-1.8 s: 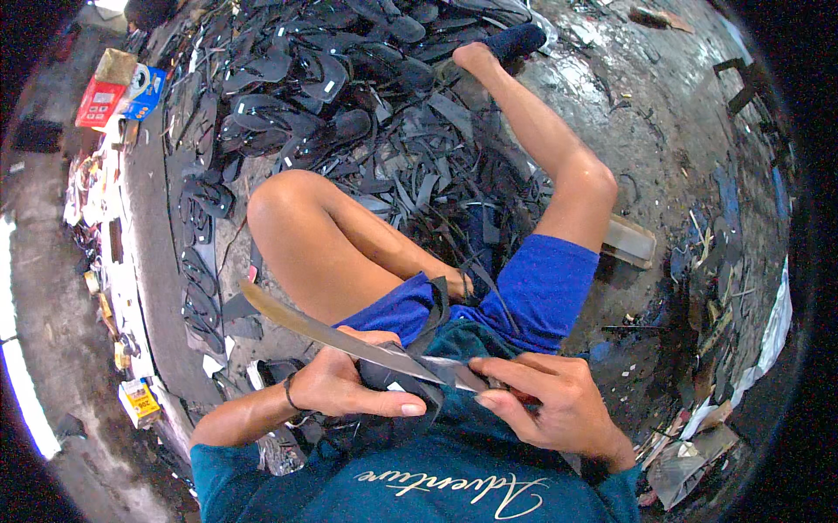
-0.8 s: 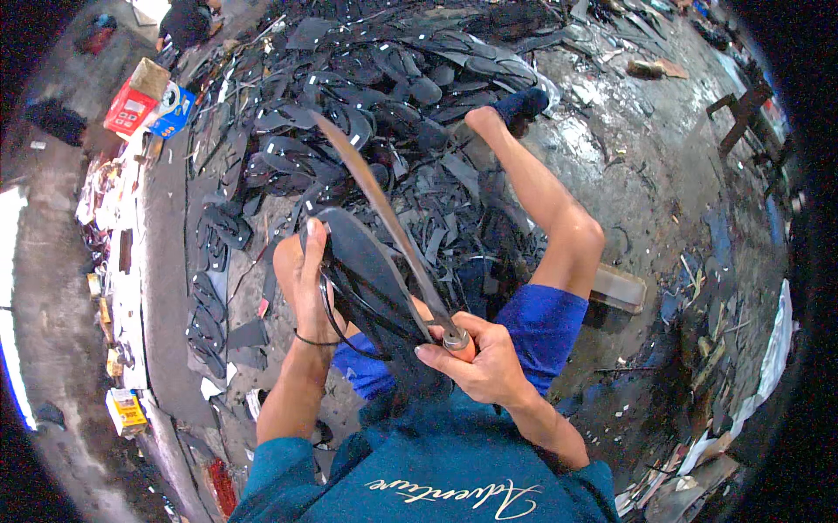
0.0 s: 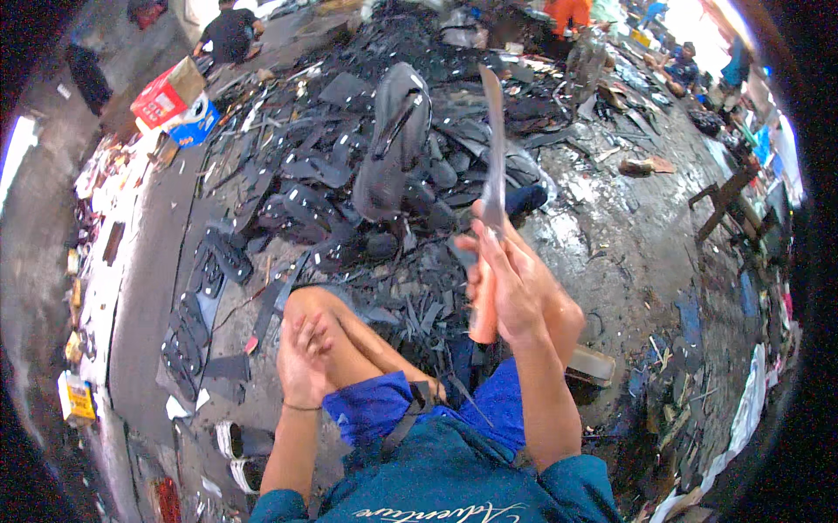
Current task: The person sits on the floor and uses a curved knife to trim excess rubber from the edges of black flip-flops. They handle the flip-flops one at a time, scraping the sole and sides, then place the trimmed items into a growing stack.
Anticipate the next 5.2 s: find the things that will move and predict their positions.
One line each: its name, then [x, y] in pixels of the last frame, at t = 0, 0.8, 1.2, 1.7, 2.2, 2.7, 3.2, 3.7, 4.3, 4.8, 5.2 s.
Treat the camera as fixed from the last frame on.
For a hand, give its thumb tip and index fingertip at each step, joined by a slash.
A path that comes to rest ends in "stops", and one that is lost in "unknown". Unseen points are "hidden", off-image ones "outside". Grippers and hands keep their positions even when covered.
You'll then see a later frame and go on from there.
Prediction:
curved knife with orange handle: [494, 203] [556, 389] [570, 387] stops
long rubber sheet of flip-flops: hidden [431, 63] [431, 63] [431, 63] [431, 63] [431, 63] [414, 51] [470, 39] [551, 98] [504, 144] [530, 194]
left hand: [283, 322]/[302, 316] [270, 331]/[279, 322] [286, 280]/[289, 278] [392, 138]/[388, 130] [431, 133]/[417, 119] [428, 142]/[421, 131] [428, 142]/[420, 132] [426, 131]/[414, 116] [625, 178]/[641, 119] [486, 143]/[485, 131] [523, 194]/[517, 198]
right hand: [495, 238]/[476, 241] [542, 411]/[573, 402] [613, 324]/[639, 314] [552, 193]/[563, 177] [499, 128]/[506, 120] [484, 74]/[483, 81] [483, 48]/[485, 41] [580, 39]/[582, 37] [596, 146]/[611, 130] [578, 429]/[589, 426] [560, 432]/[578, 427]

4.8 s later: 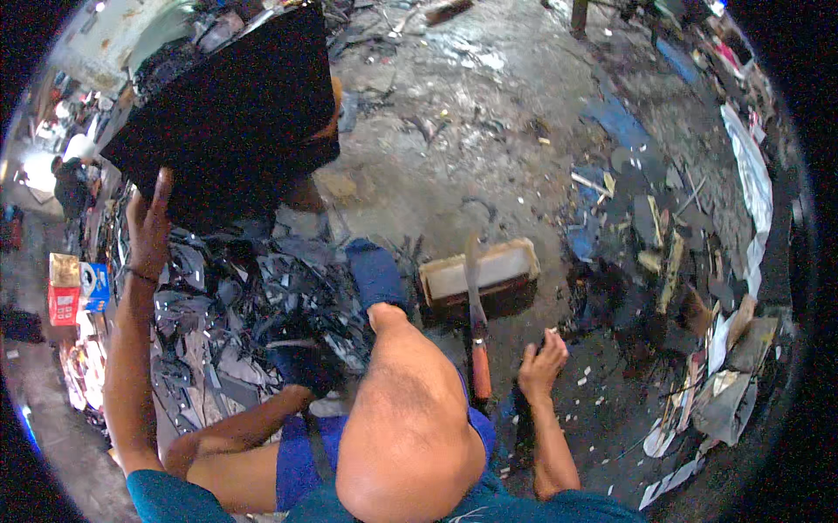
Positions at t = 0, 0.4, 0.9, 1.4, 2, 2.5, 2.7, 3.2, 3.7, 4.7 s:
long rubber sheet of flip-flops: [229, 131] [274, 155] [256, 221] [280, 214] [276, 195] [272, 187] [292, 189] [308, 186] [324, 163] [249, 95]
left hand: [164, 185]/[169, 167] [223, 191]/[231, 193] [281, 325]/[281, 315] [285, 324]/[294, 340] [304, 315]/[303, 314] [268, 235]/[279, 253] [259, 260]/[274, 255] [268, 227]/[276, 236] [307, 247]/[305, 247] [244, 201]/[267, 196]
right hand: [537, 337]/[553, 325] [523, 346]/[542, 330] [393, 288]/[409, 248] [308, 293]/[313, 240] [310, 243]/[326, 237] [361, 264]/[371, 242] [372, 213]/[390, 216] [383, 252]/[399, 234] [413, 147]/[427, 166] [300, 105]/[310, 78]

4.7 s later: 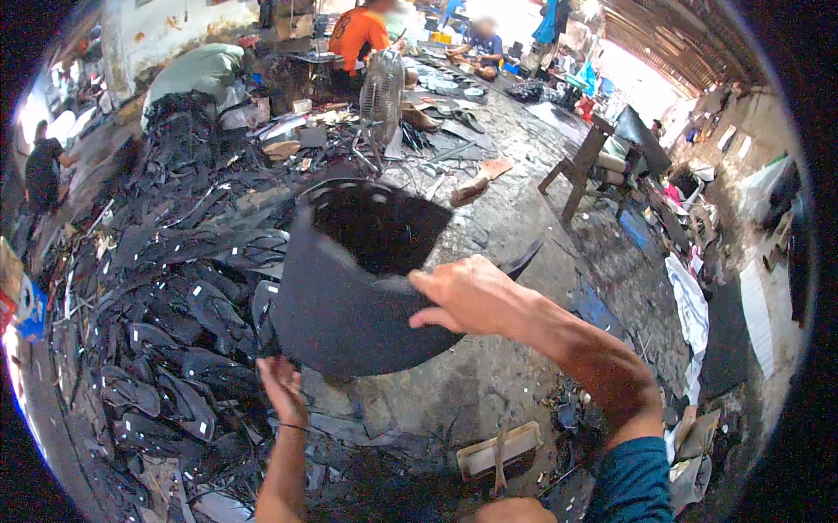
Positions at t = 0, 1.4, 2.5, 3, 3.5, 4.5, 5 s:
curved knife with orange handle: [499, 471] [466, 447] [495, 452] [490, 448] [600, 456] [287, 451] [265, 459]
long rubber sheet of flip-flops: [360, 288] [433, 338] [440, 349] [429, 347] [481, 378] [396, 426] [413, 420]
black flip-flop: hidden [327, 394] [338, 399] [334, 400] [330, 421] [320, 473] [333, 480]
black flip-flop: hidden [359, 376] [370, 385] [366, 384] [364, 402] [359, 450] [368, 452]
flat black rubber offcut: hidden hidden hidden hidden hidden [269, 469] [171, 517]
left hand: [262, 362]/[276, 354] [308, 446]/[303, 446] [355, 432]/[342, 409] [322, 444]/[325, 459] [418, 483]/[423, 478] [314, 522]/outside outside
right hand: [418, 321]/[430, 293] [475, 467]/[470, 472] [496, 486]/[506, 468] [485, 490]/[500, 472] [596, 499]/[582, 496] outside/[341, 513] outside/[303, 515]

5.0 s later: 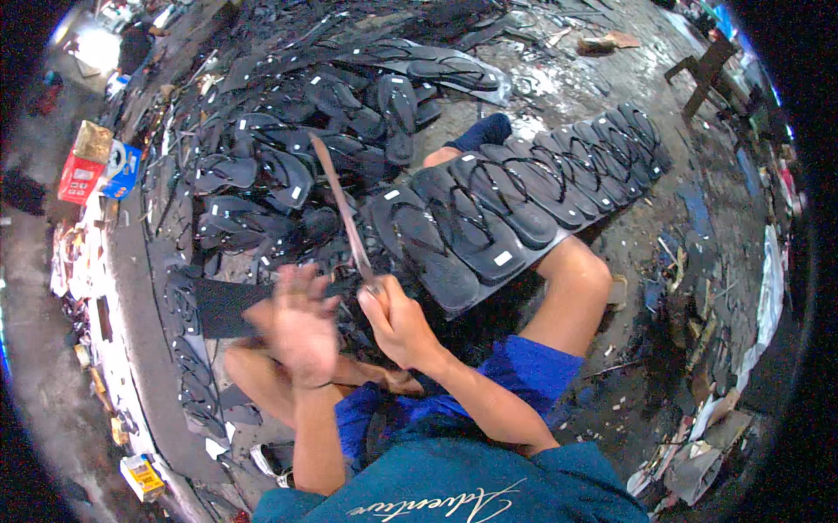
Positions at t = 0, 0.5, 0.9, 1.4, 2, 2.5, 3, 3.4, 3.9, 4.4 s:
curved knife with orange handle: [354, 235] [464, 312] [429, 288] [425, 260] [374, 189] [421, 209] [351, 360] [351, 403] [299, 331] [308, 295]
black flip-flop: [422, 248] [379, 248] [382, 260] [402, 278] [339, 294] [342, 307] [305, 345] [319, 367] [304, 368] [325, 402]
black flip-flop: [469, 222] [443, 222] [442, 234] [450, 246] [451, 239] stops
flat black rubber offcut: [229, 309] [285, 315] [285, 315] [285, 315] [285, 315] [285, 315] hidden hidden hidden hidden
left hand: [276, 303]/[310, 282] [401, 261]/[414, 268] [399, 275]/[413, 282] [414, 297]/[434, 300] [368, 353]/[376, 332] [358, 350]/[372, 339] [305, 375]/[331, 377] [314, 400]/[340, 397] [312, 407]/[339, 404] [263, 367]/[270, 351]
right hand: [369, 297]/[375, 289] [471, 395]/[478, 380] [451, 364]/[460, 352] [437, 345]/[441, 321] [387, 239]/[390, 247] [359, 305]/[355, 302] [424, 411]/[419, 388] [418, 435]/[412, 413] [354, 357]/[348, 331] [385, 391]/[380, 359]

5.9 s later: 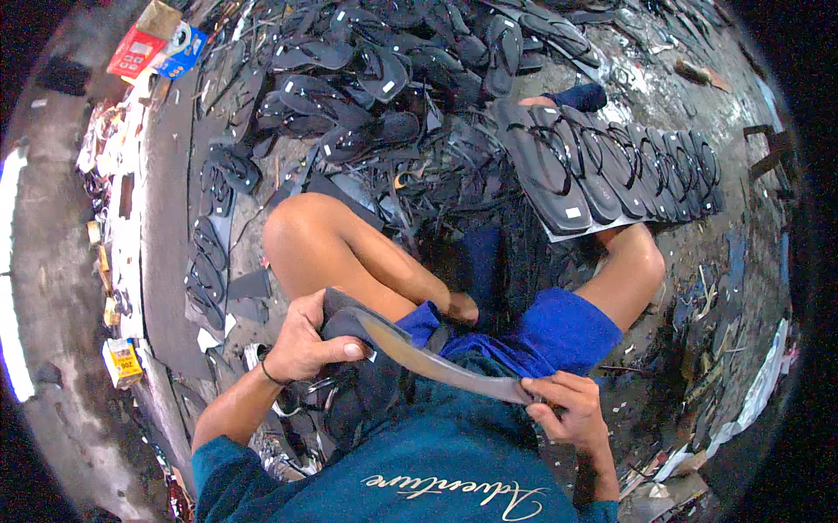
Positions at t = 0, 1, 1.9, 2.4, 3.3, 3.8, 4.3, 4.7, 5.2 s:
curved knife with orange handle: [458, 378] [457, 236] [464, 337] [426, 325] [428, 209] [396, 329] [420, 275] [422, 328] [394, 318]
black flip-flop: [360, 373] [412, 322] [381, 267] [372, 291] [375, 316] [385, 345] [334, 316] [355, 371] [391, 370]
left hand: [364, 350]/[358, 312] [453, 400]/[449, 332] [381, 278]/[404, 269] [374, 319]/[388, 304] [325, 222]/[353, 223] [338, 246]/[367, 251] [291, 231]/[326, 237] [352, 305]/[365, 289] [417, 354]/[424, 317]
right hand: [526, 408]/[528, 382] [502, 359]/[485, 313] [497, 389]/[509, 369] [470, 375]/[474, 354] [474, 308]/[482, 276] [458, 370]/[465, 342] [472, 330]/[479, 301] [483, 369]/[491, 339] [486, 358]/[487, 327]

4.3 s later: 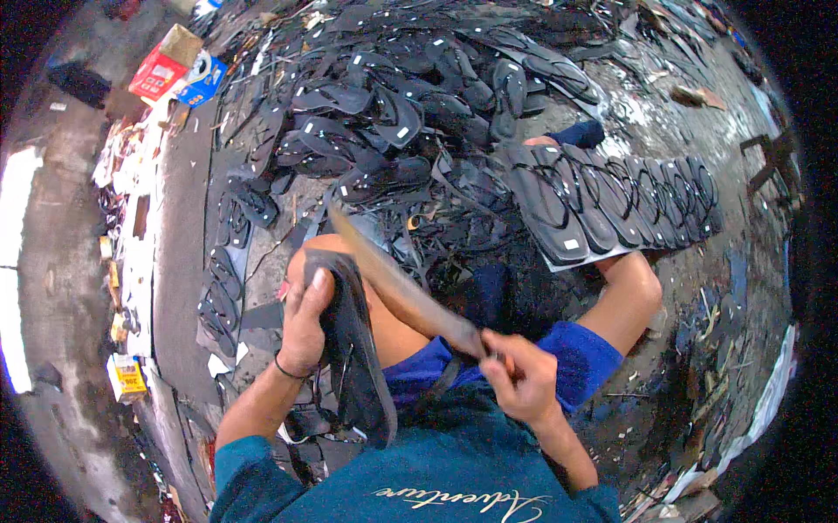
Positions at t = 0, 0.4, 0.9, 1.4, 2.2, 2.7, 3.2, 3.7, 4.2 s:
curved knife with orange handle: [432, 311] [434, 358] [410, 347] [427, 226] [454, 359] [515, 262] [582, 294] [518, 259] [493, 213]
long rubber sheet of flip-flops: [615, 203] [615, 203] [615, 203] [615, 203] [615, 203] [615, 203] [597, 198] [586, 198] [587, 204]
black flip-flop: [354, 346] [372, 396] [405, 394] [380, 322] [392, 304] [347, 215] hidden hidden hidden
black flip-flop: [547, 204] [547, 204] [547, 204] [547, 204] [547, 204] [547, 204] [497, 190] [474, 204] [474, 223]
left hand: [317, 269]/[348, 275] [371, 337]/[382, 323] [429, 380]/[436, 347] [400, 398]/[393, 367] [391, 324]/[416, 319] [340, 241]/[370, 227] [512, 217]/[519, 222] [476, 227]/[481, 229] [471, 250]/[481, 251]
right hand: [480, 360]/[486, 334] [489, 396]/[497, 368] [491, 381]/[491, 354] [498, 336]/[477, 295] [493, 409]/[503, 386] [523, 342]/[522, 322] [549, 363]/[562, 339] [517, 320]/[527, 315] [506, 287]/[513, 299]

